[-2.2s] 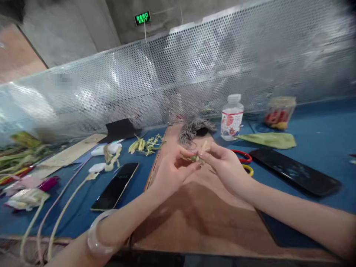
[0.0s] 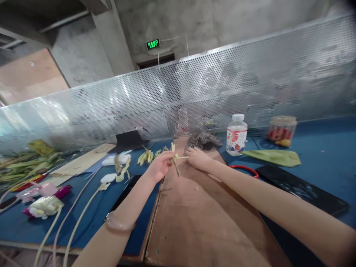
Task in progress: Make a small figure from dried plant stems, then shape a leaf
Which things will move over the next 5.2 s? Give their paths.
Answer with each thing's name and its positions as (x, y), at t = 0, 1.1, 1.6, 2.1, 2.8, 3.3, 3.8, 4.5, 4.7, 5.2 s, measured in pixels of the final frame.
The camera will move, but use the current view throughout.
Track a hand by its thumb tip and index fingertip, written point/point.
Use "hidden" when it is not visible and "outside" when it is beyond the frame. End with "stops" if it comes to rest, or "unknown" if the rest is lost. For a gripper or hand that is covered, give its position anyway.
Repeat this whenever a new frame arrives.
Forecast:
small woven plant-stem figure: (175, 158) (183, 171) (178, 171) (179, 179) (185, 195) (195, 199) (201, 198) (201, 201) stops
scissors with red and yellow handles: (238, 169) (229, 172) (236, 178) (229, 181) (214, 188) (212, 186) (214, 187) stops
left hand: (175, 155)/(173, 154) (183, 168)/(183, 167) (177, 168)/(176, 168) (177, 177)/(176, 177) (182, 191)/(185, 188) (192, 193)/(194, 193) (200, 191)/(203, 193) (201, 193)/(203, 196) stops
right hand: (189, 162)/(190, 162) (232, 178)/(239, 178) (234, 187)/(243, 188) unknown

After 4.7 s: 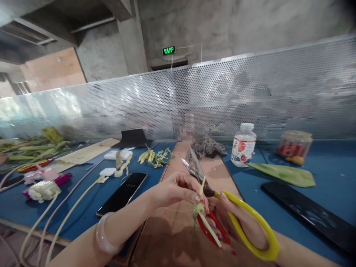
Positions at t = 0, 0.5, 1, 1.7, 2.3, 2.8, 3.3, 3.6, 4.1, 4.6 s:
small woven plant-stem figure: (199, 208) (199, 209) (180, 167) (165, 156) (190, 186) (199, 183) (208, 186) (199, 180) (200, 175) (201, 182)
scissors with red and yellow handles: (217, 200) (216, 198) (214, 185) (235, 171) (252, 181) stops
left hand: (200, 200)/(203, 203) (201, 202)/(202, 203) (178, 161)/(178, 163) (166, 151)/(166, 151) (187, 179)/(188, 179) (199, 179)/(198, 179) (206, 184)/(206, 185) (201, 180)/(204, 182) (203, 178)/(203, 180) (204, 178)/(203, 179)
right hand: (214, 192)/(202, 217) (214, 191)/(206, 216) (217, 176)/(206, 198) (226, 174)/(234, 174) (214, 174)/(206, 160) (219, 168)/(215, 171) (216, 175)/(213, 176) (211, 182)/(205, 181) (208, 182)/(204, 181) (211, 180)/(205, 181)

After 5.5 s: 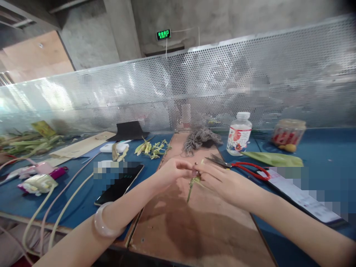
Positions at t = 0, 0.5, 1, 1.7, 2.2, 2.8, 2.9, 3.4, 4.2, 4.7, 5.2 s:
small woven plant-stem figure: (195, 179) (195, 173) (195, 174) (197, 176) (199, 169) (199, 170) (200, 172) (198, 176) (199, 175) (199, 175) (200, 171)
left hand: (199, 176)/(198, 175) (199, 170)/(196, 171) (200, 172)/(200, 174) (201, 167)/(201, 174) (203, 176)/(198, 163) (201, 175)/(199, 166) (199, 171)/(198, 166) (200, 174)/(198, 170) (202, 177)/(197, 172) (201, 176)/(198, 170) (201, 172)/(197, 167)
right hand: (207, 181)/(199, 179) (207, 174)/(202, 179) (204, 175)/(201, 180) (207, 177)/(198, 178) (211, 172)/(203, 176) (212, 171)/(204, 175) (211, 171)/(203, 175) (207, 179)/(200, 178) (210, 174)/(201, 177) stops

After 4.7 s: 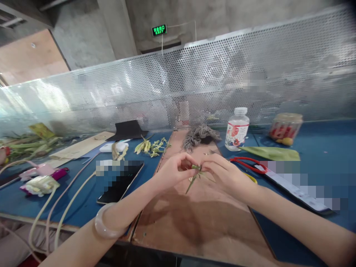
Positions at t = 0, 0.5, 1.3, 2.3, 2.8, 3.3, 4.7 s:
left hand: (200, 172)/(196, 167) (199, 168)/(195, 163) (201, 169)/(199, 169) (197, 166)/(195, 165) (196, 167)/(195, 166) (195, 167)/(194, 164) (196, 164)/(196, 163)
right hand: (206, 171)/(199, 171) (207, 169)/(199, 168) (203, 175)/(195, 174) (201, 165)/(199, 168) (198, 168)/(197, 172) (198, 166)/(198, 171) (197, 172)/(196, 171)

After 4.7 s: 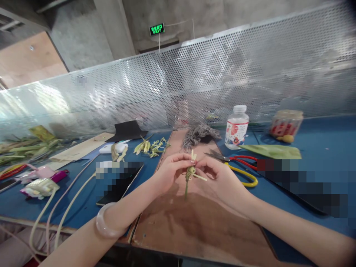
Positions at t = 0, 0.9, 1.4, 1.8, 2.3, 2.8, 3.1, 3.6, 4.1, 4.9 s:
small woven plant-stem figure: (191, 172) (194, 172) (194, 174) (193, 171) (196, 172) (196, 172) (197, 172) (202, 177) (202, 176) (199, 169)
left hand: (195, 164)/(195, 163) (197, 167)/(194, 170) (197, 168)/(195, 172) (194, 164)/(193, 169) (196, 170)/(197, 172) (196, 169)/(198, 172) (197, 171)/(199, 174) (195, 175)/(202, 177) (195, 173)/(203, 176) (192, 167)/(201, 169)
right hand: (196, 172)/(195, 171) (204, 169)/(196, 167) (207, 163)/(201, 162) (201, 167)/(194, 161) (202, 165)/(199, 167) (203, 164)/(202, 168) (204, 165)/(201, 168) (200, 165)/(199, 170) (201, 162)/(202, 169) (207, 159)/(203, 161)

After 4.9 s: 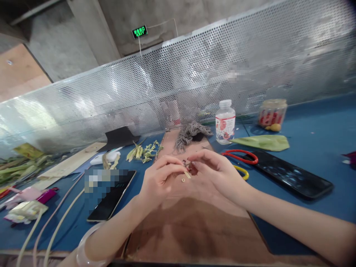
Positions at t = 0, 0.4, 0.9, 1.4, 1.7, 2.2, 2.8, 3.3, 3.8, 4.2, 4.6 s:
small woven plant-stem figure: (187, 172) (186, 173) (186, 174) (185, 175) (185, 174) (187, 177) (188, 179) (187, 179) stops
left hand: (180, 171)/(188, 172) (179, 172)/(187, 172) (180, 174)/(187, 175) (182, 173)/(188, 174) (180, 172)/(188, 174) (183, 176)/(190, 177) (185, 177)/(191, 178) (183, 176)/(189, 178) (184, 177)/(189, 179) (183, 177)/(188, 179) (183, 180)/(187, 180)
right hand: (193, 162)/(190, 163) (196, 165)/(191, 164) (189, 167)/(186, 172) (192, 165)/(187, 166) (189, 166)/(190, 172) (189, 171)/(190, 172) (187, 170)/(188, 173) (187, 169)/(188, 177) (187, 170)/(191, 180) (188, 170)/(191, 179) (187, 173)/(191, 181)

